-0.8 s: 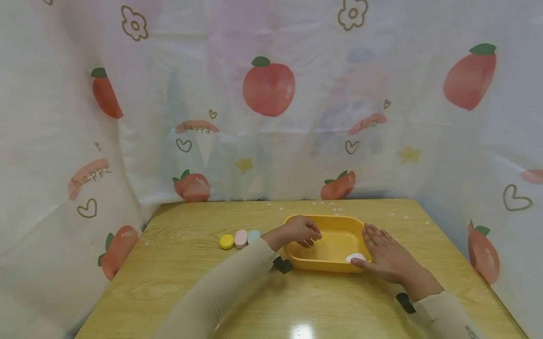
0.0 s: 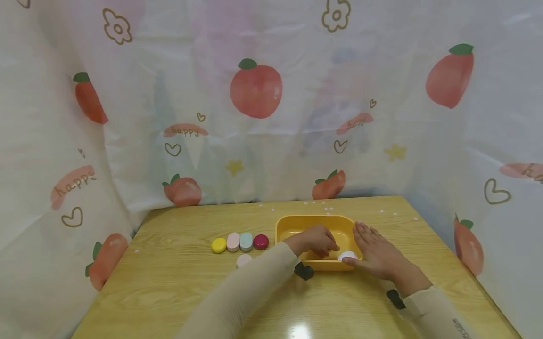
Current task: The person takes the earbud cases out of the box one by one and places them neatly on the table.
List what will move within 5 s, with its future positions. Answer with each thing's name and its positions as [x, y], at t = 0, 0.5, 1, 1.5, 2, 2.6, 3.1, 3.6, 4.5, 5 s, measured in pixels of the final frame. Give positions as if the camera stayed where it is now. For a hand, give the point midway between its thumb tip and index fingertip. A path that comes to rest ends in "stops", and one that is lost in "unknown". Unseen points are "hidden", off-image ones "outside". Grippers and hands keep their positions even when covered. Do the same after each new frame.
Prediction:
white earbud case: [347, 256] [347, 256] [347, 256] [352, 255] [346, 252] [335, 244] [329, 242] [317, 239] [283, 239] [268, 244]
left hand: [345, 248] [350, 251] [355, 256] [356, 255] [354, 250] [344, 242] [337, 238] [325, 233] [291, 233] [276, 237]

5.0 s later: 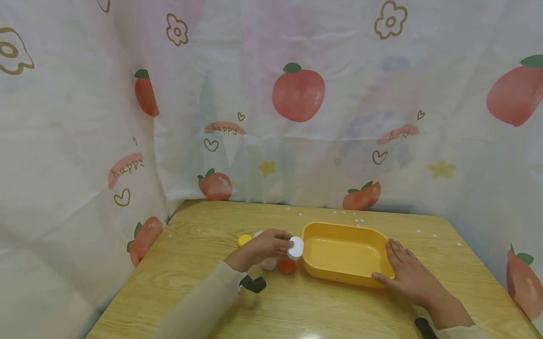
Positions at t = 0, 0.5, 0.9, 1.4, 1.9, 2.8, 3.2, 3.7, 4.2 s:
white earbud case: [295, 248] [278, 250] [263, 251] [254, 254] [253, 257] [252, 258] [253, 259] [253, 259] hidden
left hand: [303, 242] [287, 244] [272, 245] [263, 248] [263, 251] stops

